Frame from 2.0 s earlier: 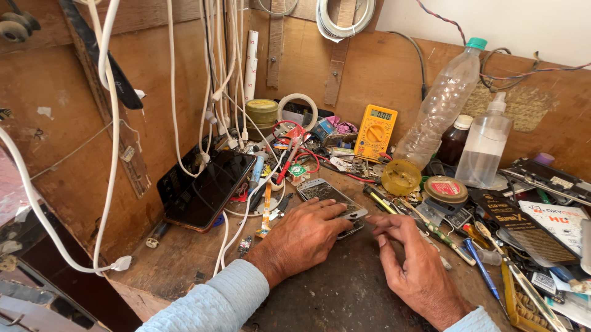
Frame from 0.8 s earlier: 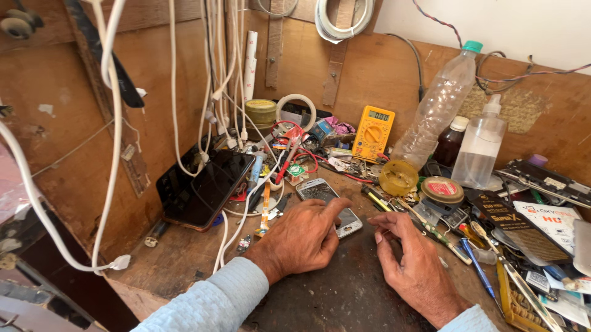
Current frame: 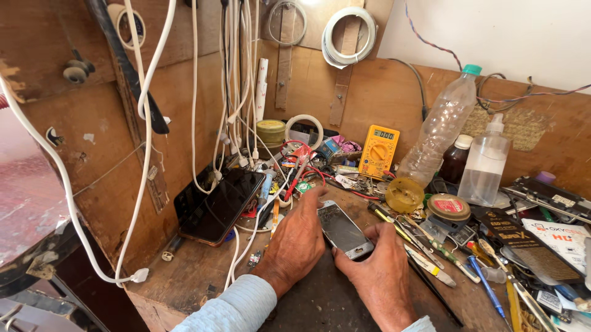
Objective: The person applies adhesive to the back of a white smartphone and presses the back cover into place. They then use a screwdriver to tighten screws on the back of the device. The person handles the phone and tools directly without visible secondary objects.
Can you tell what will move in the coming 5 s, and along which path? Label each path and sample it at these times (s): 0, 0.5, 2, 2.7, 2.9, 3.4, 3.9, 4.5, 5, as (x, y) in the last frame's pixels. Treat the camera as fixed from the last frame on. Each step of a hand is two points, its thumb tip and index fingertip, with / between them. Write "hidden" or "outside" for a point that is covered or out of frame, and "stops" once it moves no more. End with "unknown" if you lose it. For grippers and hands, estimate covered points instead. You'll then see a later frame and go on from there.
white smartphone with cracked screen: (344, 231) (355, 216) (349, 223) (356, 233) (356, 238) (360, 243) (351, 234) (352, 223) (344, 221)
left hand: (313, 217)/(319, 187) (335, 202)/(317, 194) (344, 198)/(342, 186) (354, 190)/(359, 193) (356, 196)/(358, 197) (363, 206)/(364, 203) (350, 198)/(348, 196) (341, 195)/(339, 188) (335, 198)/(330, 185)
right hand: (338, 251)/(373, 232) (351, 238)/(392, 230) (370, 231)/(368, 234) (367, 226)/(367, 225) (368, 223)/(367, 225) (369, 225)/(369, 226) (368, 229)/(365, 232) (380, 230)/(376, 225) (374, 233)/(366, 228)

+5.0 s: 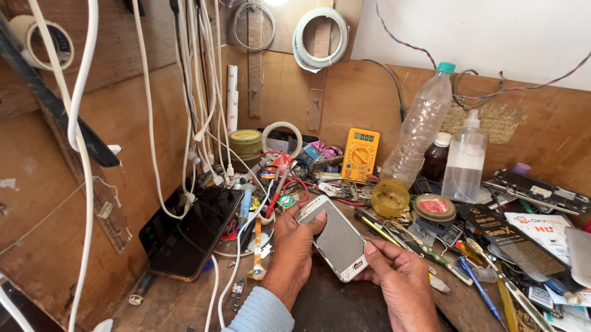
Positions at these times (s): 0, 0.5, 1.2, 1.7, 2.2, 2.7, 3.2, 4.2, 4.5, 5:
white smartphone with cracked screen: (336, 238) (332, 238) (332, 242) (328, 241) (331, 237) (349, 236) (361, 231) (336, 254) (339, 258) (342, 261)
left hand: (325, 213)/(318, 198) (315, 208)/(315, 197) (318, 215)/(318, 205) (287, 202)/(318, 203) (305, 202)/(320, 194) (325, 203)/(326, 205) (343, 219)/(344, 208) (337, 235)/(342, 233) (343, 238)/(344, 231) (346, 244)/(342, 241)
right hand: (369, 247)/(360, 241) (357, 248)/(360, 234) (344, 281)/(330, 262) (319, 293)/(320, 244) (325, 274)/(327, 236) (376, 241)/(374, 227) (393, 235)/(389, 230) (391, 247)/(392, 243) (390, 246)/(393, 245) (387, 248)/(398, 249)

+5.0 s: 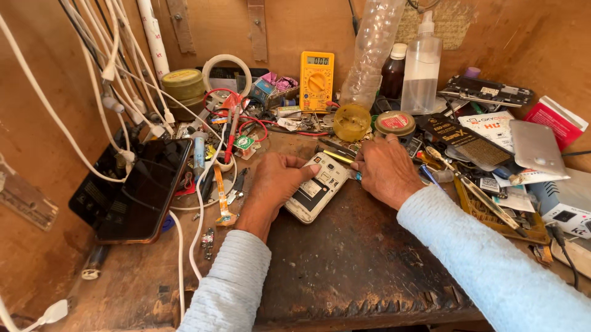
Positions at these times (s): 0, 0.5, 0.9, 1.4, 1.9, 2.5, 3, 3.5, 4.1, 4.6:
thin yellow-green tool with black tip: (340, 159) (378, 141) (368, 127) hidden hidden hidden (359, 122) hidden hidden (376, 140)
left hand: (317, 170)/(313, 169) (316, 168)/(314, 168) (318, 167)/(316, 168) (318, 166)/(315, 165) (317, 165)/(314, 166) (317, 166)/(312, 166) (317, 165)/(312, 166) (316, 166)/(310, 167) (311, 158)/(306, 142) (313, 157)/(312, 139)
right hand: (357, 167)/(367, 165) (394, 156)/(400, 154) (364, 145)/(366, 140) (343, 148)/(342, 142) (352, 150)/(343, 142) (345, 150)/(346, 145) (346, 153)/(342, 147) (349, 138)/(351, 136) (325, 136)/(324, 140) (314, 141)/(320, 148)

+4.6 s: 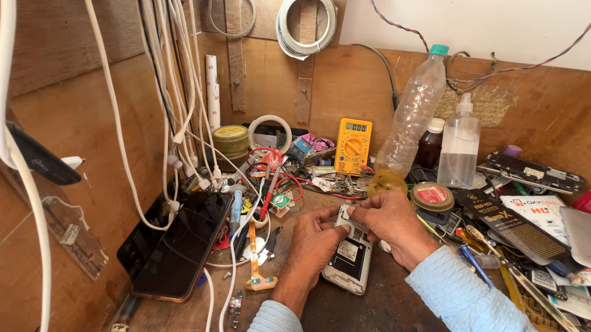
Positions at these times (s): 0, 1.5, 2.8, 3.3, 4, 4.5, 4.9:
white smartphone with cracked screen: (350, 249) (349, 251) (349, 252) (340, 239) stops
left hand: (349, 230)/(348, 208) (346, 230)/(346, 211) (346, 231)/(352, 217) (331, 222)/(327, 211) (329, 222)/(319, 214) (329, 222)/(323, 214) (332, 222)/(326, 213)
right hand: (350, 211)/(355, 218) (351, 211)/(354, 217) (384, 263)/(346, 217) (370, 251)/(354, 224) (187, 281)/(178, 231) (186, 288)/(179, 234) (221, 255)/(211, 220)

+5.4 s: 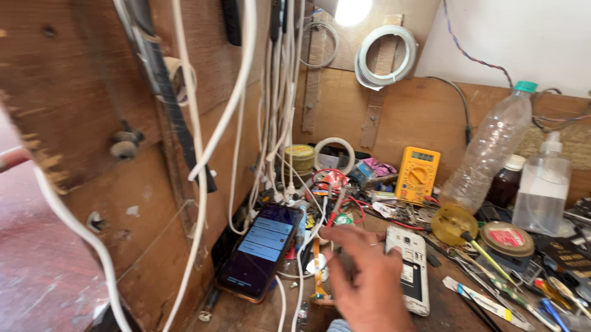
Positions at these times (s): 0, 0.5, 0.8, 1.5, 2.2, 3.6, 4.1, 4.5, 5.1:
white smartphone with cracked screen: (407, 269) (418, 280) (416, 281) (416, 285) (411, 286) (418, 294) stops
left hand: (389, 250)/(384, 238) (418, 258)/(422, 247) (417, 258)/(419, 250) (417, 259)/(420, 251) (410, 261)/(400, 241) (418, 266)/(411, 248) (420, 266)/(414, 250) (418, 268)/(411, 251) (417, 265)/(409, 248)
right hand: (327, 253)/(325, 233) (438, 243)/(434, 231) (420, 241)/(415, 237) (414, 242)/(415, 238) (498, 317)/(507, 312) (509, 323)/(516, 319) (509, 299)/(509, 299) (497, 294)/(497, 294) (487, 287)/(493, 289)

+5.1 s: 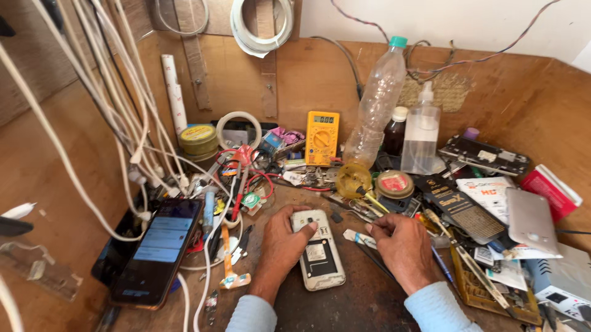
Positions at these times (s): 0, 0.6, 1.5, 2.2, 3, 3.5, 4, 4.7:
right hand: (371, 229)/(376, 229) (359, 256)/(365, 251) (354, 268)/(362, 267) (362, 268)/(366, 262) (360, 257)/(363, 252) (356, 259)/(360, 257) (397, 252)/(401, 252) (436, 245)/(430, 247)

